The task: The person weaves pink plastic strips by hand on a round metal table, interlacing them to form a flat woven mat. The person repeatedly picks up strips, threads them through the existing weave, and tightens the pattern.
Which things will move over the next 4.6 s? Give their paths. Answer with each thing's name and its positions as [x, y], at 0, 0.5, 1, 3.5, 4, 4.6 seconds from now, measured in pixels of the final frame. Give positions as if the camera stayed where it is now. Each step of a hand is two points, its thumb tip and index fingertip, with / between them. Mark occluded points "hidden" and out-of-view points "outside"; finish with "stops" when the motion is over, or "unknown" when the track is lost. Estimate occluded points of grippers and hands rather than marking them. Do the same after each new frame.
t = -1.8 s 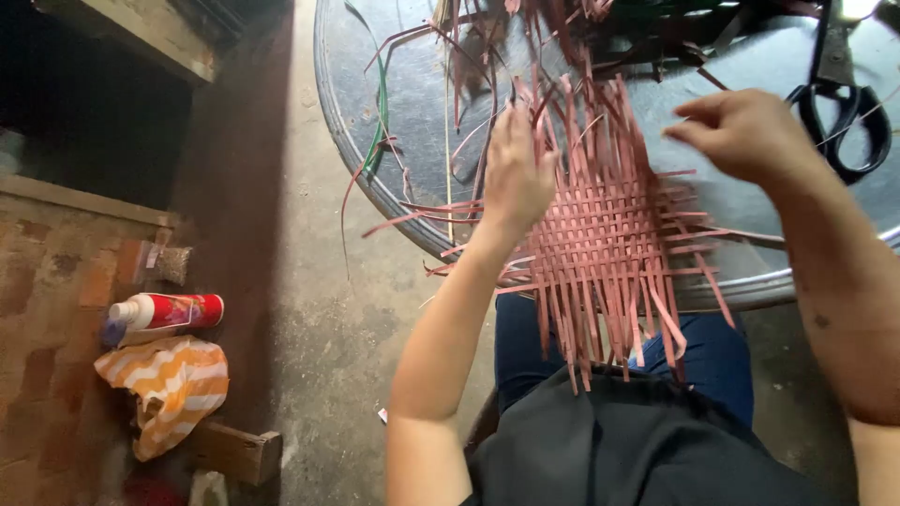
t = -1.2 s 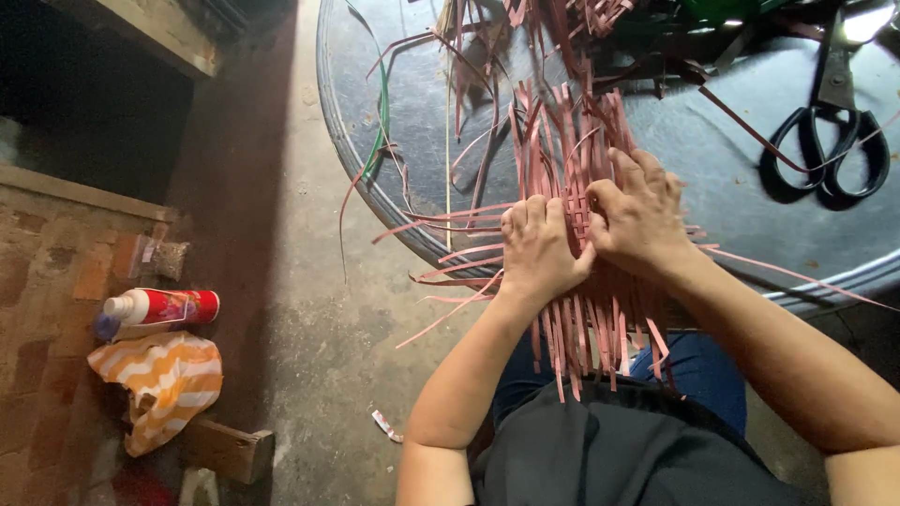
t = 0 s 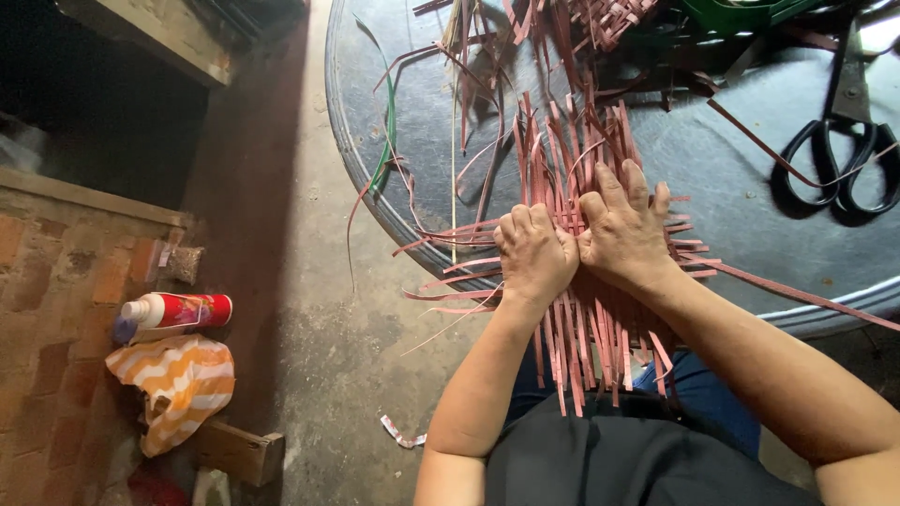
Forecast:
pink woven mat: [588, 247] [584, 250] [584, 254] [594, 269] stops
long pink plastic strip: [388, 145] [388, 145] [388, 145] [372, 157] [373, 160] [383, 146]
left hand: [562, 236]/[545, 227] [557, 240]/[542, 231] [559, 246]/[533, 239] [416, 209]/[407, 218] [377, 175]/[380, 187] [365, 190]/[371, 181]

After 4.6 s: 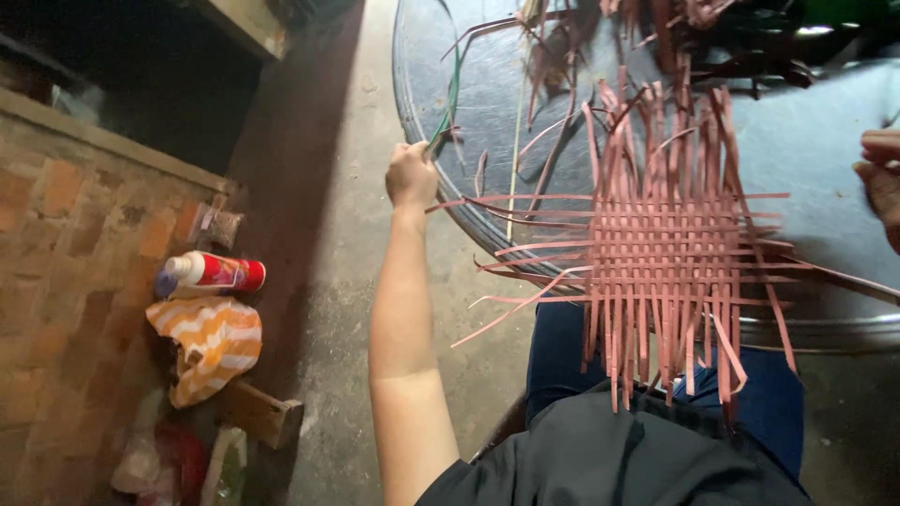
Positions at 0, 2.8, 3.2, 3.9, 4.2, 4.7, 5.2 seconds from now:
long pink plastic strip: [449, 112] [338, 48] [801, 146] [804, 114] [806, 222] [782, 243] [796, 218]
left hand: [424, 156]/[430, 148] [339, 83]/[349, 96] [631, 157]/[653, 147] [584, 118]/[567, 84] [696, 265]/[708, 225] [722, 294]/[719, 234] [725, 301]/[733, 243]

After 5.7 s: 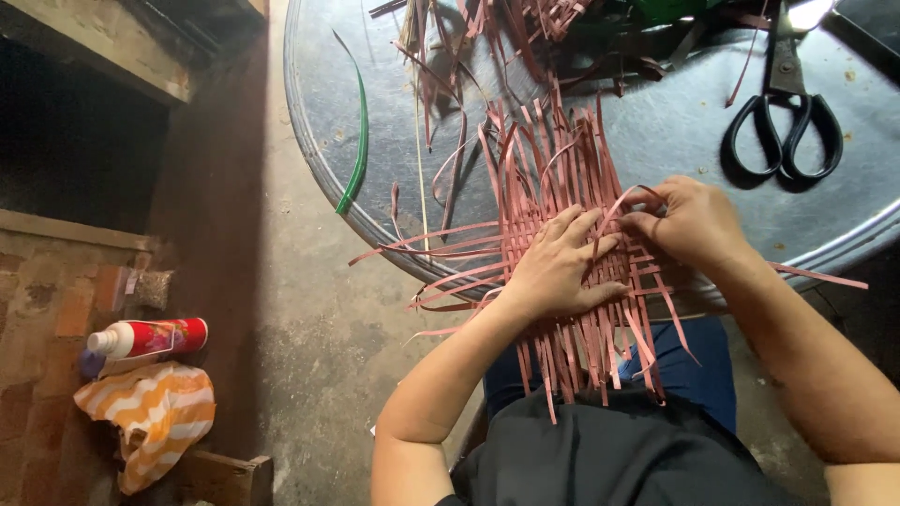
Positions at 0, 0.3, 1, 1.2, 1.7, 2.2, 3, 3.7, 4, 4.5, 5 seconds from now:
long pink plastic strip: [640, 188] [666, 228] [627, 282] [624, 287] [802, 216] [630, 143] [622, 68] [603, 95] [639, 68] [641, 76] [701, 21]
left hand: [624, 291]/[618, 239] [620, 293]/[620, 231] [629, 240]/[642, 212] [629, 245]/[636, 213] [628, 246]/[628, 215] [618, 211]/[618, 199] [602, 201]/[611, 187] [603, 201]/[600, 185] [608, 204]/[613, 182] stops
right hand: [620, 219]/[624, 204] [651, 261]/[653, 247] [643, 306]/[639, 284] [636, 307]/[632, 277] [803, 162]/[743, 176] [675, 174]/[679, 163] [611, 155]/[615, 155] [607, 176]/[606, 175] [620, 170]/[619, 177] [621, 172]/[617, 173] [661, 133]/[694, 65]

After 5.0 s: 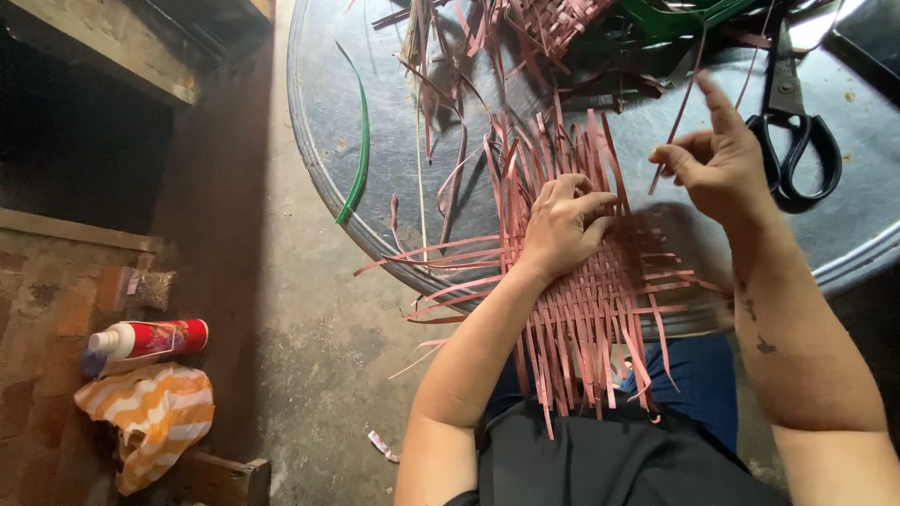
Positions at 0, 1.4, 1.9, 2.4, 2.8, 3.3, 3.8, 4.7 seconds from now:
long pink plastic strip: [702, 42] [685, 46] [712, 86] [744, 134] [754, 123] [746, 109] [730, 108] [670, 103]
right hand: [661, 151]/[695, 85] [708, 222]/[715, 206] [757, 153]/[733, 141] [712, 159]/[693, 169] [680, 194]/[680, 193] [670, 193]/[680, 205] [672, 198]/[682, 212] [660, 200]/[668, 216]

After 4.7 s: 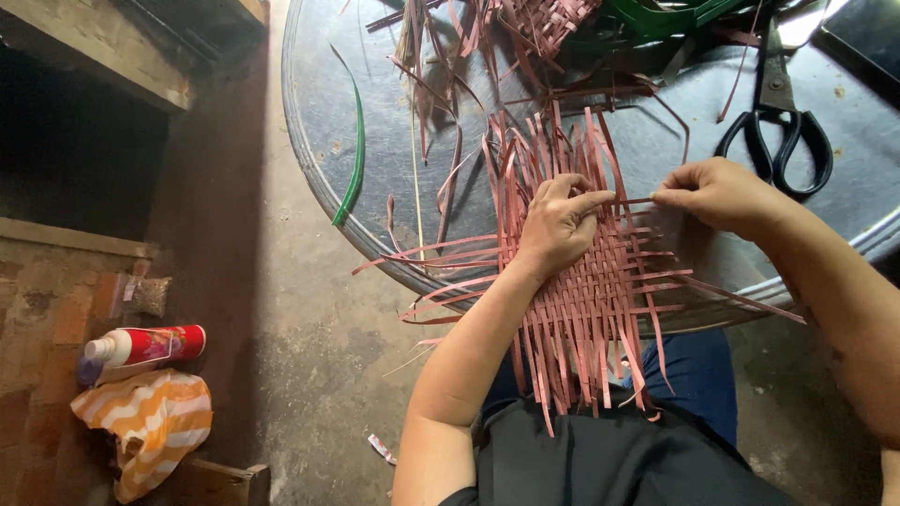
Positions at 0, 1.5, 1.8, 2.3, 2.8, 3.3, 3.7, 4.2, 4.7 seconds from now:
long pink plastic strip: [661, 101] [766, 110] [766, 109] [762, 109] [794, 117] [797, 128] stops
left hand: [591, 213]/[611, 196] [598, 209]/[594, 203] [596, 209]/[594, 202] [596, 209]/[590, 193] [597, 209]/[596, 195] [596, 208]/[588, 195] [585, 188]/[581, 180] [584, 173]/[577, 140] [586, 163]/[579, 144]
right hand: [653, 197]/[661, 214] [663, 203]/[645, 203] [668, 198]/[643, 196] [646, 193]/[629, 193] [647, 191]/[628, 195] [619, 191]/[626, 199] [620, 193]/[625, 196] stops

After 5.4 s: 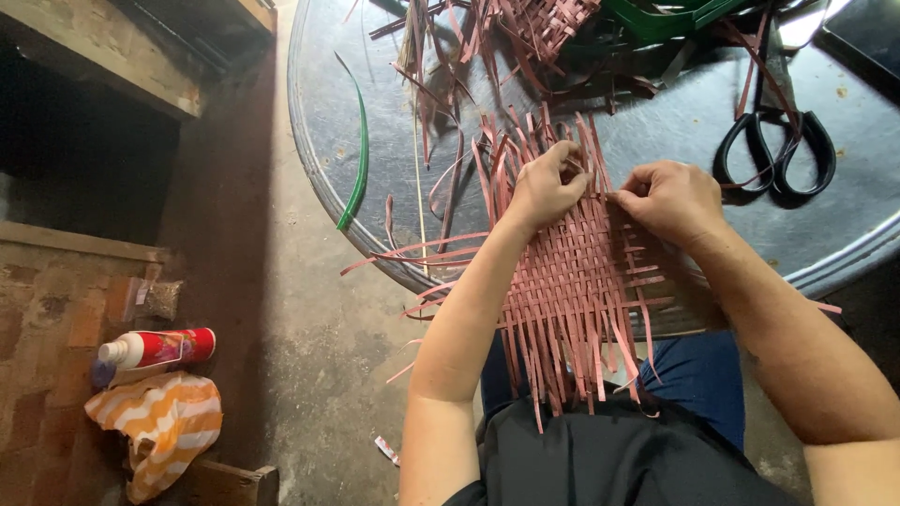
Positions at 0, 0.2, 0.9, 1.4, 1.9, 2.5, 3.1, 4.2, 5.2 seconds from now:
long pink plastic strip: [796, 136] [794, 137] [794, 135] [784, 141] [776, 148] [777, 149] [776, 148] [782, 148] [767, 146]
left hand: [588, 179]/[586, 155] [589, 188]/[587, 162] [576, 203]/[583, 193] [572, 204]/[588, 185] [557, 183]/[576, 169] [558, 139]/[558, 138] [569, 186]/[563, 171] [561, 204]/[571, 197] [565, 203]/[560, 208]
right hand: [619, 194]/[622, 195] [620, 194]/[621, 194] [622, 194]/[619, 194] [620, 194]/[613, 190] [591, 200]/[602, 195] [595, 198]/[602, 194] [595, 199]/[602, 196] [610, 195]/[603, 193] [622, 192]/[617, 191]

